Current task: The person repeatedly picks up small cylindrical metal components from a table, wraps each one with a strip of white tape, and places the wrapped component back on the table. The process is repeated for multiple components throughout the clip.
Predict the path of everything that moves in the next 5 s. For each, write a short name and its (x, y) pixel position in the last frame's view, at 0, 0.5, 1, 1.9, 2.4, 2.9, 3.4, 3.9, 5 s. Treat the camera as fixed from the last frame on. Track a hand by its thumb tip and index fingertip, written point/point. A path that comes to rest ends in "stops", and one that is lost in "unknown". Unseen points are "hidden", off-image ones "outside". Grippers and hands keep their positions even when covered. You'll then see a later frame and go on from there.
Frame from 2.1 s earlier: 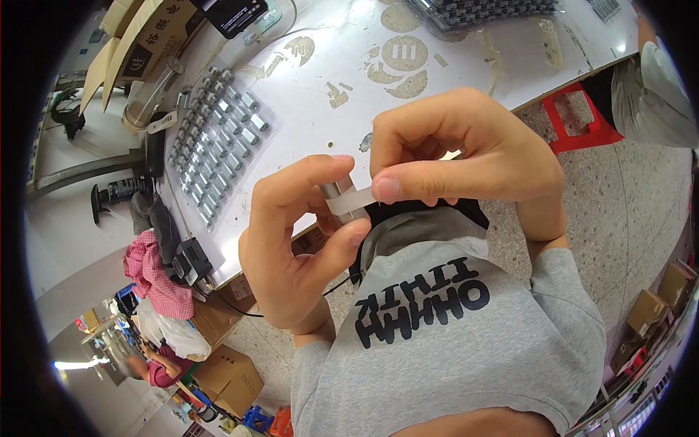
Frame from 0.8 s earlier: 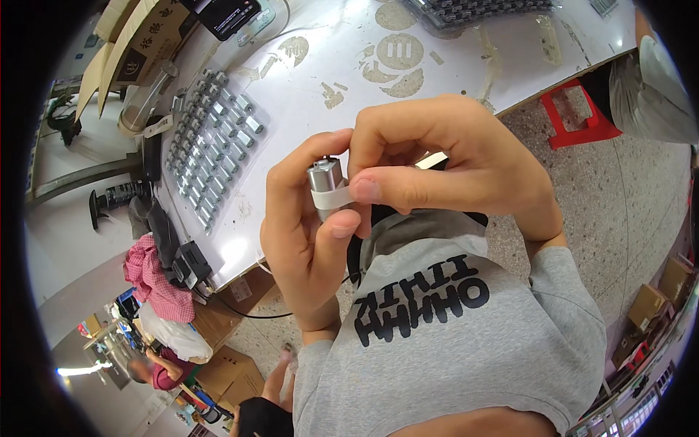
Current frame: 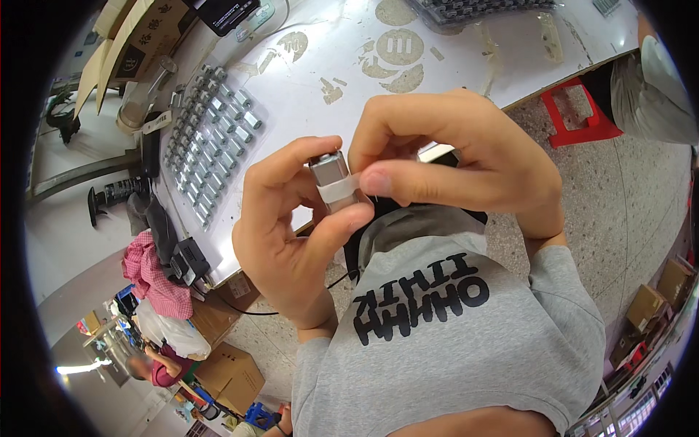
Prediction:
small silver cylindrical motor: (335, 181) (321, 194) (298, 160) (189, 26) (156, 42) (175, 151) (196, 132) stops
roll of white tape: (437, 153) (426, 166) (403, 171) (369, 178) (383, 166) (341, 190) (352, 182) (352, 174) (439, 220)
left hand: (380, 202)/(316, 146) (336, 245)/(292, 130) (337, 172)/(316, 140) (215, 19)/(213, 18) (170, 29)/(177, 25) (199, 146)/(187, 133) (215, 128)/(205, 128) (203, 131)/(198, 123) (213, 130)/(206, 120)
right hand: (372, 187)/(378, 176) (357, 205)/(376, 199) (359, 182)/(358, 161) (470, 141)/(452, 151) (470, 161)/(451, 173) (427, 174)/(413, 190) (435, 156)/(421, 173) (424, 148)/(402, 157) (424, 155)/(402, 159)

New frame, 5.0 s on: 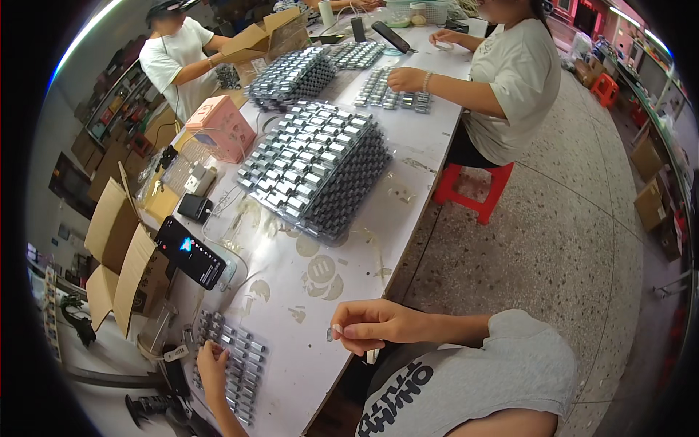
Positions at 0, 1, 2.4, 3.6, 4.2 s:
small silver cylindrical motor: (217, 350) (303, 328) (328, 351) (322, 348) (304, 360)
roll of white tape: (374, 353) (349, 355) hidden hidden hidden
left hand: (227, 356)/(219, 350) (315, 344)/(283, 317) (347, 365)/(298, 345) (332, 363)/(303, 334) (303, 378)/(290, 344)
right hand: (348, 331)/(341, 337) (320, 345)/(326, 342) (318, 354)/(331, 344) (327, 349)/(339, 346) (315, 355)/(325, 353)

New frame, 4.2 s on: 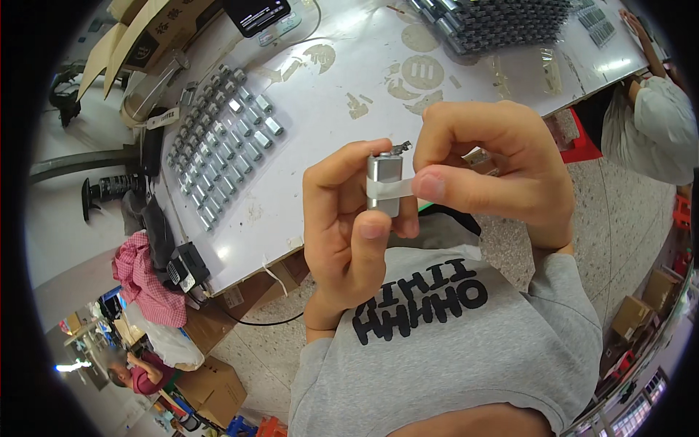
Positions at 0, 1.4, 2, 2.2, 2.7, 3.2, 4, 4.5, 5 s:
small silver cylindrical motor: (383, 184) (347, 142) (198, 170) (160, 190) hidden hidden (320, 229) (292, 212) (286, 206)
roll of white tape: hidden (478, 135) (547, 128) (590, 133) (628, 116) (579, 46) stops
left hand: (375, 223)/(366, 139) (333, 156)/(354, 123) (188, 177)/(209, 129) (160, 190)/(164, 148) (124, 245)/(117, 228) (154, 235)/(148, 209) (361, 255)/(297, 188) (334, 222)/(275, 180) (318, 215)/(258, 174)
right hand: (425, 187)/(439, 193) (462, 142)/(465, 124) (563, 122)/(571, 114) (601, 128)/(608, 124) (629, 107)/(630, 101) (595, 72)/(596, 53) (342, 258)/(290, 189) (321, 216)/(335, 209) (314, 195)/(326, 195)

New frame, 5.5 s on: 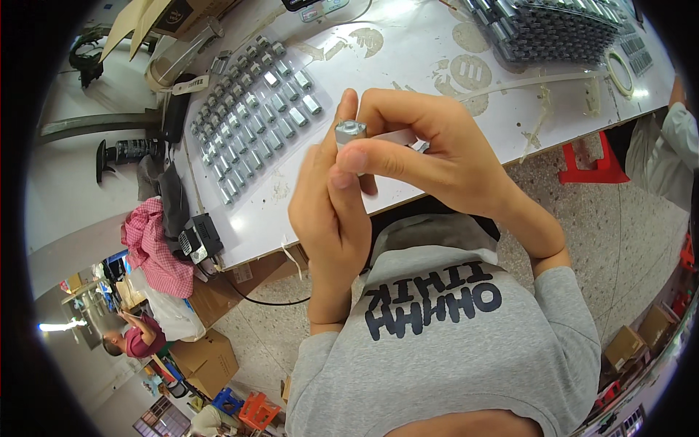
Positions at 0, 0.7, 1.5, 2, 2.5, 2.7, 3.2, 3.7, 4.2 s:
small silver cylindrical motor: (351, 140) (364, 163) (357, 177) (347, 209) (352, 214) (339, 211) (367, 176) (387, 186) (382, 162)
left hand: (341, 161)/(330, 108) (386, 177)/(355, 125) (388, 189)/(355, 137) (389, 238)/(322, 157) (380, 286)/(262, 127) (372, 283)/(259, 115) (391, 206)/(341, 102) (418, 240)/(357, 126) (351, 186)/(369, 98)
right hand: (347, 165)/(368, 166) (391, 149)/(401, 162) (421, 167)/(434, 160) (406, 176)/(422, 175) (382, 199)/(406, 185) (376, 205)/(396, 188) (408, 194)/(407, 178) (437, 184)/(438, 195) (416, 183)/(420, 174)

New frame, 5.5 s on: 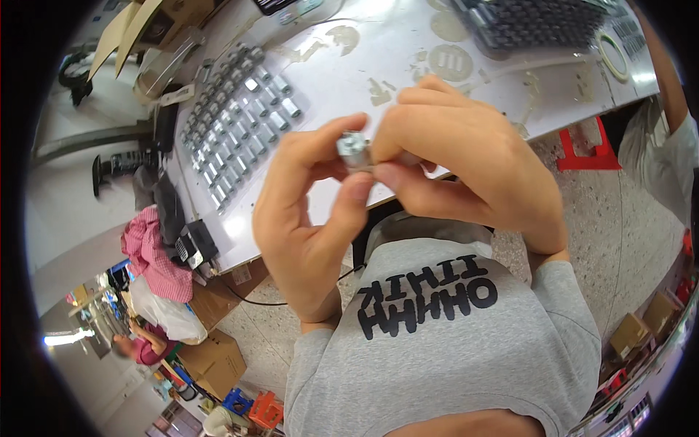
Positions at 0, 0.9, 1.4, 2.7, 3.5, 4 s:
small silver cylindrical motor: (355, 152) (292, 169) (255, 136) hidden hidden hidden
left hand: (370, 172)/(354, 123) (279, 170)/(312, 147) (262, 145)/(256, 123) (245, 93)/(240, 78) (266, 79)/(259, 62) (227, 101)/(220, 85)
right hand: (395, 169)/(397, 164) (374, 196)/(365, 199) (423, 128)/(401, 100) (497, 102)/(488, 66) (499, 281)/(498, 305) (465, 167)/(442, 138)

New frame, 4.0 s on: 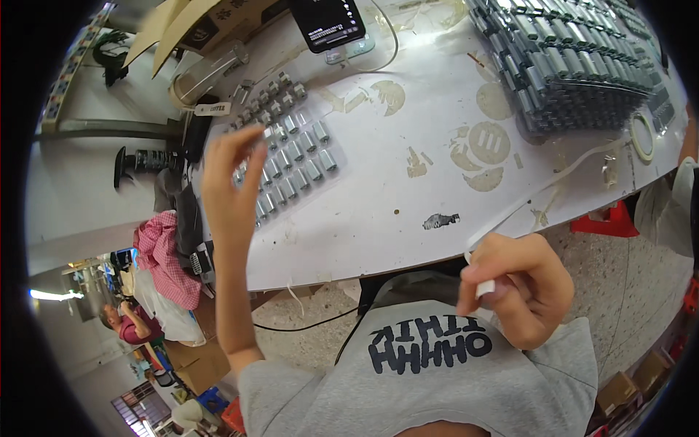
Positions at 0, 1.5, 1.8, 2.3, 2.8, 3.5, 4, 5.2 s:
small silver cylindrical motor: hidden (361, 321) (370, 324) (375, 306) (398, 301) (412, 305) (386, 301) (347, 303)
left hand: (263, 150)/(257, 131) (372, 340)/(345, 291) (389, 342)/(349, 291) (396, 316)/(364, 293) (419, 320)/(377, 289) (395, 317)/(390, 278) (410, 315)/(366, 274) (308, 327)/(330, 252)
right hand: (481, 286)/(468, 267) (378, 350)/(384, 341) (375, 349)/(391, 340) (378, 324)/(408, 316) (475, 238)/(454, 203) (394, 329)/(398, 290) (406, 320)/(415, 313) (393, 322)/(403, 313)

